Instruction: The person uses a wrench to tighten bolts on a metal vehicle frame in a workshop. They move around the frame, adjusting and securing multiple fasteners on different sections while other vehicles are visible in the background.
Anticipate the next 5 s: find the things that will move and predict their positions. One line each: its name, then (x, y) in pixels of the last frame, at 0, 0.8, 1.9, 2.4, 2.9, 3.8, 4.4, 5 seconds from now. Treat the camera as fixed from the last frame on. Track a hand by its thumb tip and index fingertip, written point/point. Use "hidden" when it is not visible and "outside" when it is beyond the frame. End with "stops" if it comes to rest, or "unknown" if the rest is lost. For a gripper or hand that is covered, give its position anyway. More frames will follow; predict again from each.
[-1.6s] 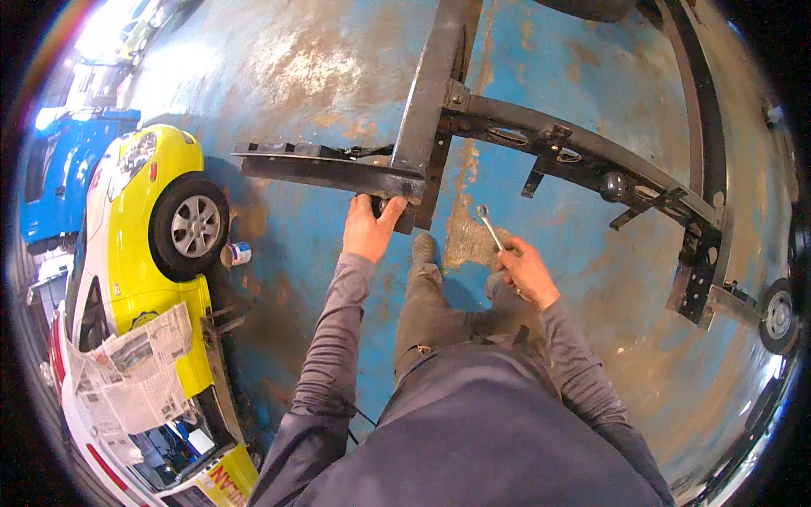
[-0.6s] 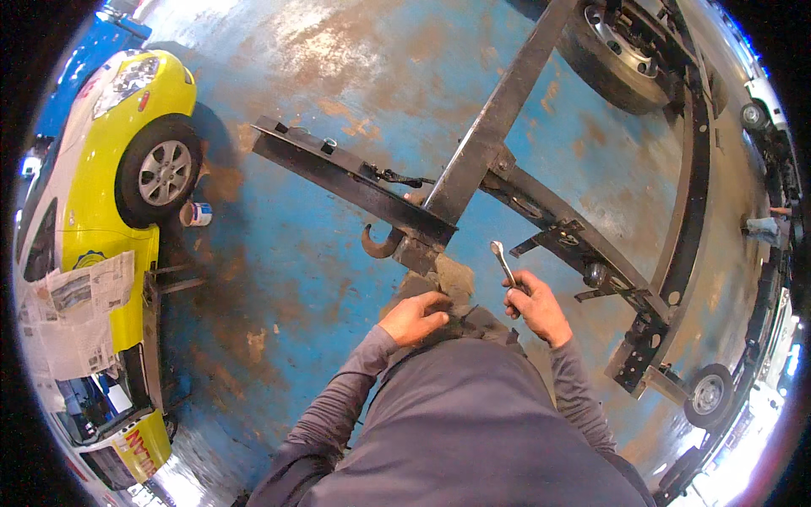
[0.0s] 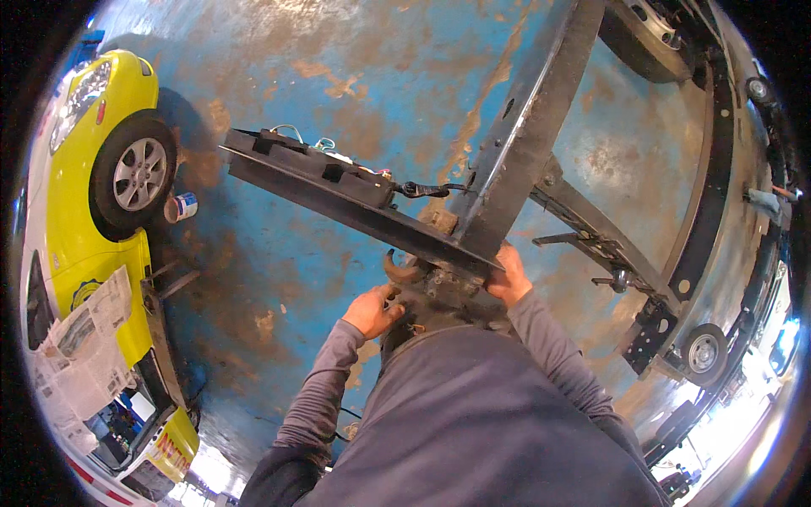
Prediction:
silver combination wrench: hidden hidden hidden (450, 259) (437, 259) (432, 242) (434, 241) (427, 273)
left hand: (401, 310)/(395, 291) (407, 309)/(397, 291) (429, 214)/(435, 196) (404, 215)/(396, 209) (398, 208)/(391, 208) (384, 207)/(379, 203) (394, 206)/(391, 205) (405, 208)/(398, 198)
right hand: (489, 235)/(476, 235) (471, 227)/(457, 228) (471, 235)/(464, 225) (457, 257)/(445, 259) (443, 255)/(429, 257) (439, 243)/(429, 249) (434, 254)/(438, 241) (432, 271)/(424, 261)

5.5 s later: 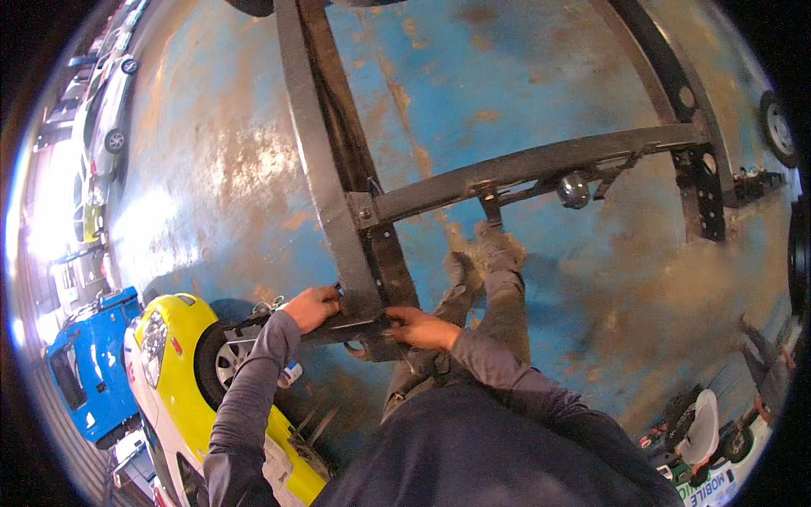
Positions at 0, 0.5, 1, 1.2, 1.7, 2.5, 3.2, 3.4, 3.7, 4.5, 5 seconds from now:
left hand: (338, 308)/(341, 301) (332, 308)/(330, 305) (334, 306)/(336, 298) (347, 300)/(346, 290) (354, 296)/(358, 277) (350, 290)/(358, 278) (355, 287)/(362, 276) (353, 283)/(363, 270) (353, 281)/(364, 267) (358, 284)/(366, 273) (355, 285)/(364, 274)
right hand: (394, 330)/(386, 313) (379, 323)/(373, 307) (379, 305)/(374, 297) (382, 284)/(377, 276) (418, 292)/(403, 287) (413, 289)/(404, 291) (404, 297)/(392, 292) (398, 293)/(396, 290) (399, 297)/(392, 291) (430, 281)/(414, 276) (418, 296)/(402, 292)

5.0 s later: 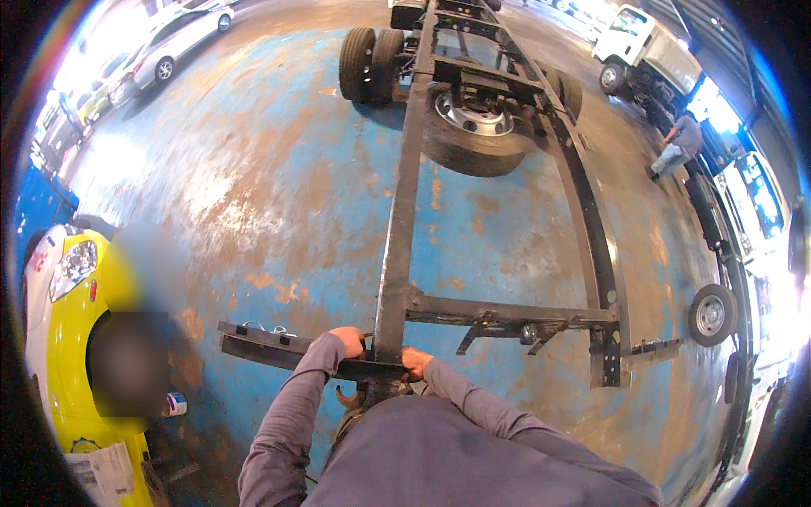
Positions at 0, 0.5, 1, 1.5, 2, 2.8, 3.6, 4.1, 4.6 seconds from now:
right hand: (397, 378)/(387, 370) (398, 372)/(390, 365) (396, 367)/(390, 360) (395, 368)/(391, 363) (396, 371)/(384, 357) (389, 356)/(392, 354) (382, 352)/(386, 352) (384, 354)/(388, 354) (389, 361)/(389, 360)

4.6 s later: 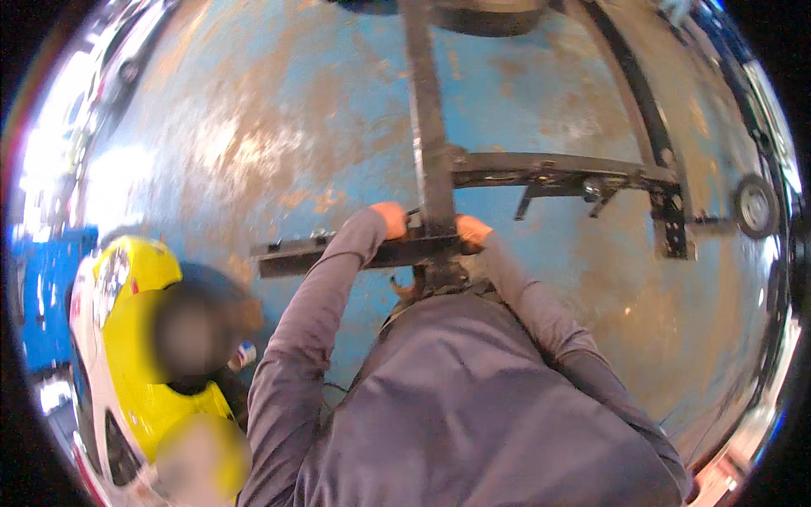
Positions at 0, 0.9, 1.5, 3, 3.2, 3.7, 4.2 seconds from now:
silver combination wrench: hidden hidden hidden (508, 236) (462, 235) (423, 244) hidden
long metal bolt: hidden hidden hidden (489, 241) (449, 237) hidden hidden
left hand: (399, 231)/(398, 229) (396, 235)/(407, 230) (391, 240)/(395, 232) (480, 252)/(473, 253) (405, 232)/(399, 229) (390, 240)/(384, 239) (379, 231)/(377, 223)
right hand: (442, 241)/(442, 240) (440, 245)/(433, 238) (433, 241)/(427, 230) (505, 240)/(497, 250) (464, 241)/(456, 246) (430, 257)/(420, 253) (427, 247)/(416, 243)

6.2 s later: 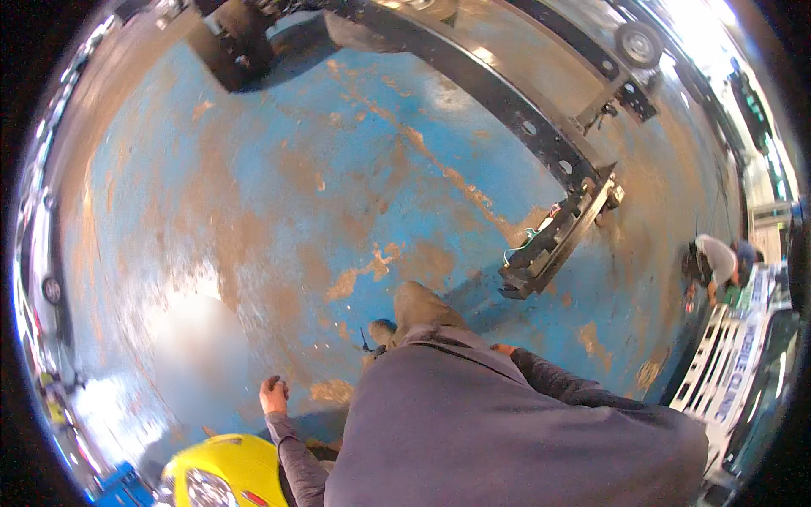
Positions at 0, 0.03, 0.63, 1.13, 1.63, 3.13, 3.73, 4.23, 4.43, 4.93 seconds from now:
silver combination wrench: hidden hidden (459, 273) (439, 113) (537, 86) (593, 168) (584, 169) stops
left hand: (281, 382)/(279, 377) (273, 367)/(272, 362) (341, 176)/(350, 174) (450, 118)/(457, 129) (567, 90)/(559, 102) (598, 185)/(591, 181) (592, 190)/(581, 189) stops
right hand: (488, 359)/(486, 356) (483, 357)/(480, 355) (450, 271)/(450, 270) (432, 126)/(429, 127) (519, 158)/(523, 154) (575, 209)/(572, 216) (580, 209)/(577, 217) (579, 209)/(576, 212) (577, 215)/(574, 217) (580, 208)/(574, 212)

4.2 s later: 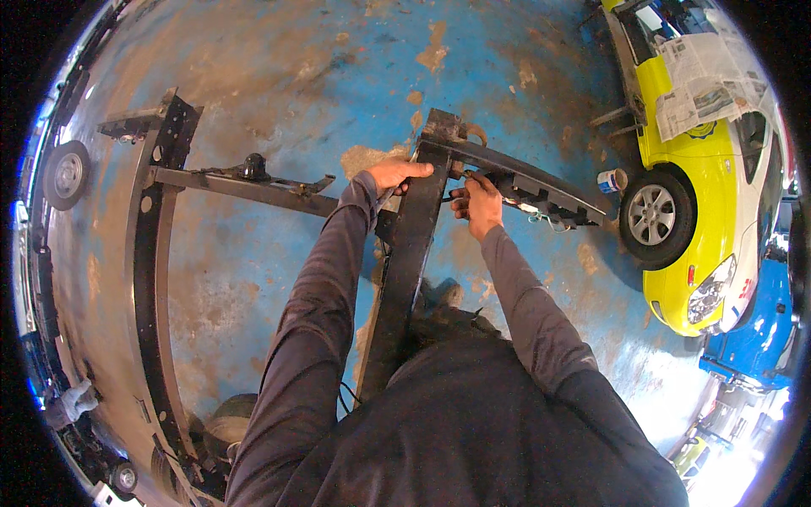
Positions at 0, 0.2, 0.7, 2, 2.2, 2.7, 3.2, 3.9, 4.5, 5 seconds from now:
right hand: (470, 178)/(465, 177) (474, 176)/(469, 175) (469, 178)/(470, 180) (478, 194)/(467, 187) (478, 192)/(470, 186) (467, 171)/(466, 168) (472, 172)/(467, 176) (475, 187)/(471, 183) (476, 172)/(469, 181) (473, 175)/(466, 181)

